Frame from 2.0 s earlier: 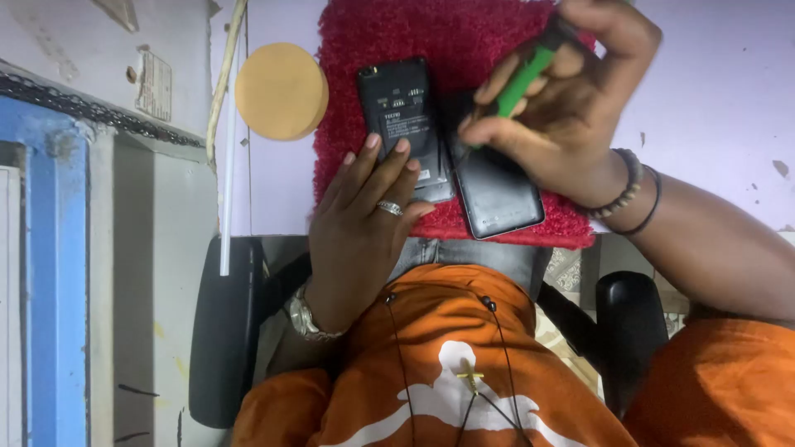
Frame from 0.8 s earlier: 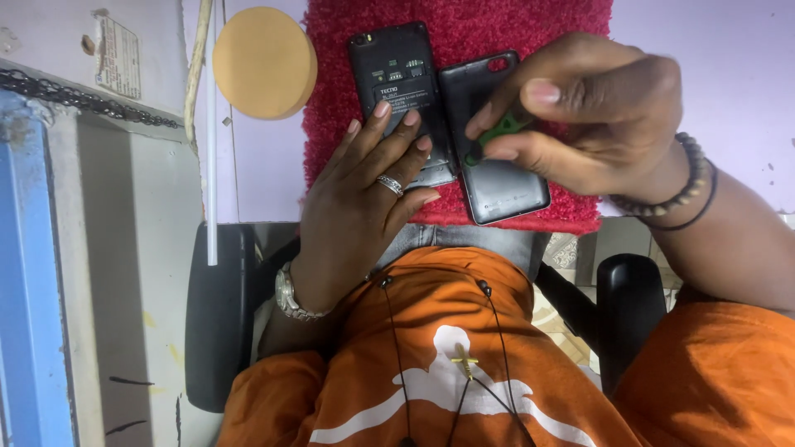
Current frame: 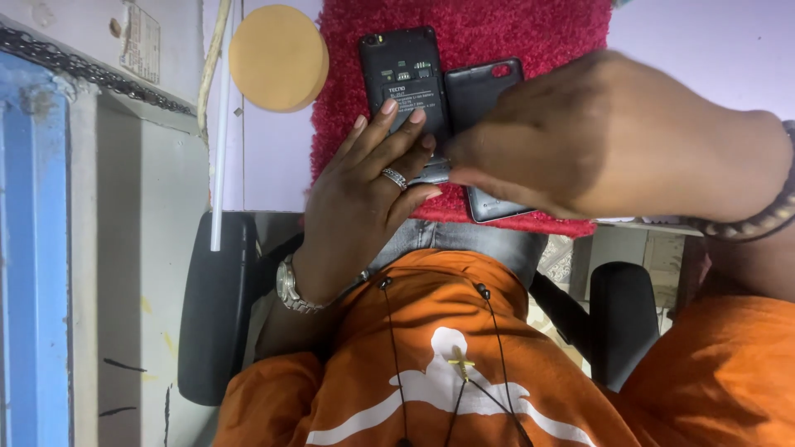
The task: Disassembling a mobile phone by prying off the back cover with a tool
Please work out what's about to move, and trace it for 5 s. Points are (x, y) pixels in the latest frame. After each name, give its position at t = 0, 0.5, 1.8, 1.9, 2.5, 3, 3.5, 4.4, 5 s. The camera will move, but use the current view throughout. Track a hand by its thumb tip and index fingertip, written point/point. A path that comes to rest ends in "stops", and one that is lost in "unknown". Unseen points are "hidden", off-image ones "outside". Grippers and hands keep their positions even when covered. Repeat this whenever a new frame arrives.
green screwdriver: hidden hidden (495, 158) (496, 163) (490, 164) (495, 158) (510, 151) stops
black Tecno phone body: (409, 107) (410, 105) (400, 109) (399, 110) (400, 118) stops
left hand: (438, 188)/(434, 139) (436, 187)/(434, 145) (443, 243)/(401, 116) (450, 254)/(397, 119) (440, 227)/(406, 143) (451, 207)/(440, 165) (449, 202)/(442, 165) stops
right hand: (456, 183)/(473, 166) (496, 185)/(464, 157) (488, 191)/(488, 146) (480, 180)/(480, 152) (497, 171)/(496, 157) (487, 171)/(494, 139) (503, 156)/(515, 145) (505, 148)/(513, 126) (497, 150)/(506, 150)

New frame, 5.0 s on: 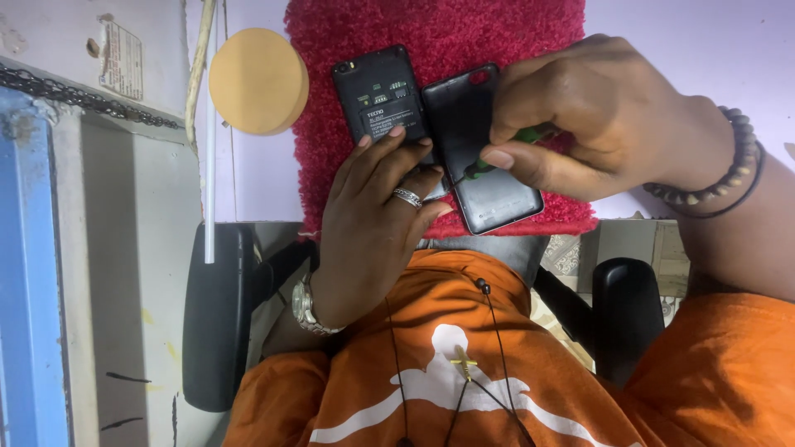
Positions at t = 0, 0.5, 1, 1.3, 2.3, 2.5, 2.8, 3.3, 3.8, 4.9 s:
green screwdriver: (504, 149) (513, 146) (518, 127) (521, 121) (548, 123) (548, 130) (546, 128) (519, 137) (479, 151) (456, 156)
left hand: (448, 203)/(438, 174) (448, 187)/(438, 191) (440, 183)/(436, 184) (433, 194)/(429, 184) (387, 178)/(390, 150) (386, 179)/(390, 152) (386, 179)/(391, 152) (384, 180)/(390, 150) (399, 227)/(393, 165) (412, 210)/(414, 149)
right hand: (490, 155)/(501, 152) (501, 149)/(517, 122) (504, 130)/(516, 103) (503, 122)/(508, 98) (458, 177)/(482, 201) (448, 177)/(470, 192) (460, 185)/(472, 203) (505, 153)/(503, 169) (506, 154)/(526, 126) (459, 142)/(474, 120)

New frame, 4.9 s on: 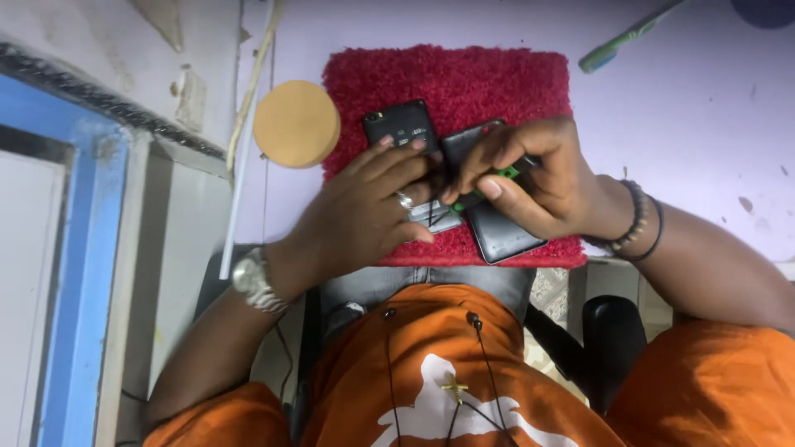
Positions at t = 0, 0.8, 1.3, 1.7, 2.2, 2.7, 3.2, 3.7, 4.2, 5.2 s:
green screwdriver: (484, 190) (484, 207) (487, 206) (486, 205) (469, 207) (469, 214) (479, 211) (478, 201) (486, 193) (499, 179)
left hand: (434, 238)/(435, 187) (430, 248)/(450, 186) (431, 246)/(452, 186) (429, 246)/(451, 188) (428, 250)/(453, 185) (420, 291)/(450, 188) (431, 265)/(451, 188) (430, 261)/(451, 187) stops
right hand: (486, 180)/(502, 162) (467, 216)/(480, 210) (477, 213)/(491, 208) (477, 211)/(490, 204) (464, 260)/(489, 197) (485, 233)/(489, 214) (485, 223)/(471, 200) (487, 207)/(457, 178) (464, 257)/(465, 216) (508, 167)/(507, 147)

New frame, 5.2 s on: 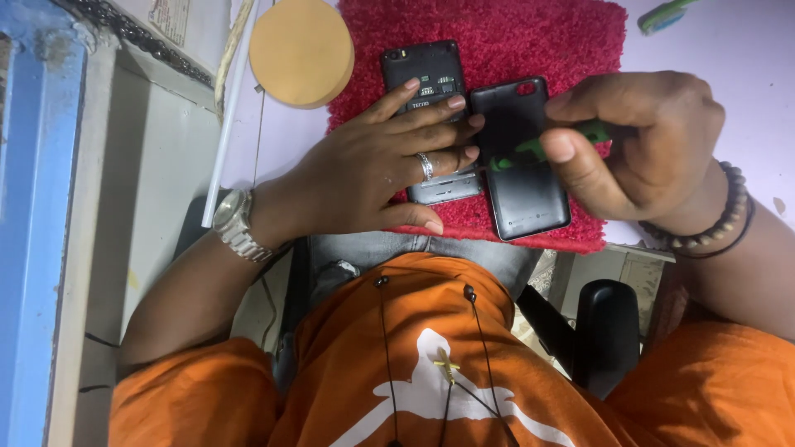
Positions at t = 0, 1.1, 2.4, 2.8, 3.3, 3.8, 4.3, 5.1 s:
green screwdriver: (537, 149) (617, 133) hidden (453, 182) (456, 194) (458, 199) (463, 194) (472, 188)
left hand: (443, 228)/(476, 154) (482, 143)/(517, 134) (404, 137)/(436, 119) (410, 141)/(414, 139) (414, 140)/(414, 138) (418, 142)/(412, 141) (424, 138)/(432, 114) (409, 130)/(432, 113)
right hand: (552, 136)/(551, 111) (663, 90)/(644, 88) (441, 205)/(405, 194) (434, 237)/(435, 157) (451, 214)/(444, 179) (456, 205)/(447, 193) (469, 203)/(442, 205) (449, 204)/(454, 182)

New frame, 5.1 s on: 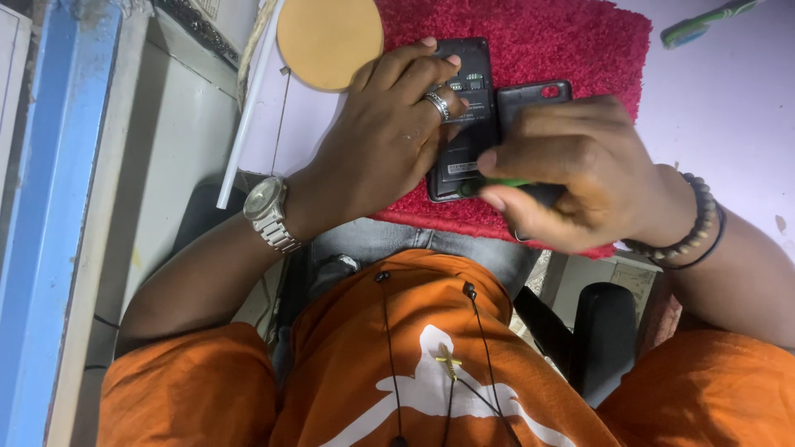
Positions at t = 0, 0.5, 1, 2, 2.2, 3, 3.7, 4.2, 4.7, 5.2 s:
green screwdriver: (502, 184) (508, 172) (608, 125) (702, 86) (657, 84) (579, 126) (582, 128) (575, 122) (566, 126) (569, 132)
left hand: (436, 123)/(461, 108) (449, 127)/(463, 107) (453, 126)/(463, 110) (563, 156)/(568, 113) (502, 109)/(515, 109) (476, 213)/(483, 185) (474, 204)/(482, 184) (475, 191)/(477, 184) stops
right hand: (479, 198)/(482, 178) (481, 197)/(479, 145) (573, 125)/(590, 89) (670, 61)/(674, 47) (625, 80)/(636, 42) (548, 125)/(553, 101) (549, 128)/(560, 134) (577, 132)/(550, 88) (550, 135)/(549, 122) (560, 182)/(562, 102)

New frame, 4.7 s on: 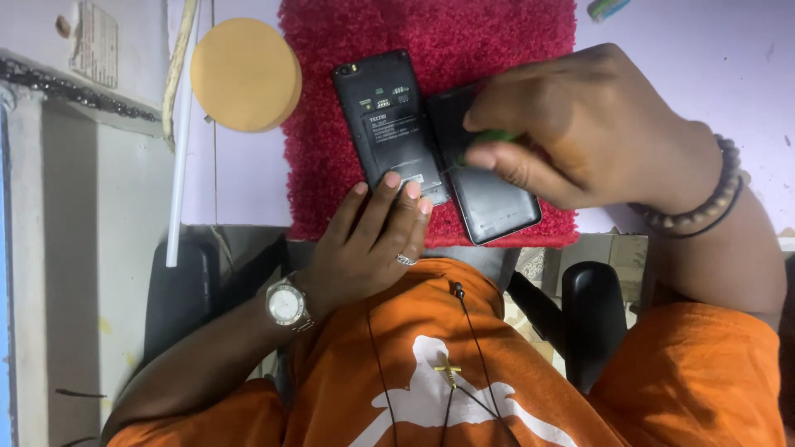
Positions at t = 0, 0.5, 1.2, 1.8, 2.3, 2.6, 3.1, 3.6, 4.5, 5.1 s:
green screwdriver: (489, 142) (487, 153) (485, 158) (485, 163) (489, 160) (497, 138) (524, 121) (564, 109) (499, 123) (496, 141)
black Tecno phone body: (390, 132) (390, 130) (391, 132) (391, 132) (391, 132) (391, 131) (392, 133) (396, 128) (393, 154) (400, 170)
left hand: (427, 213)/(429, 204) (427, 210)/(428, 203) (426, 228)/(428, 227) (431, 220)/(424, 228) (433, 222)/(427, 225) (433, 221)/(427, 224) (466, 306)/(427, 228) (493, 175)/(466, 179) (437, 240)/(418, 132) (433, 264)/(433, 156)
right hand: (471, 156)/(476, 137) (487, 203)/(473, 125) (528, 152)/(481, 139) (510, 175)/(461, 153) (483, 161)/(453, 142) (490, 150)/(466, 114) (505, 127)/(489, 99) (554, 111)/(522, 81) (492, 128)/(469, 106) (492, 144)/(478, 112)

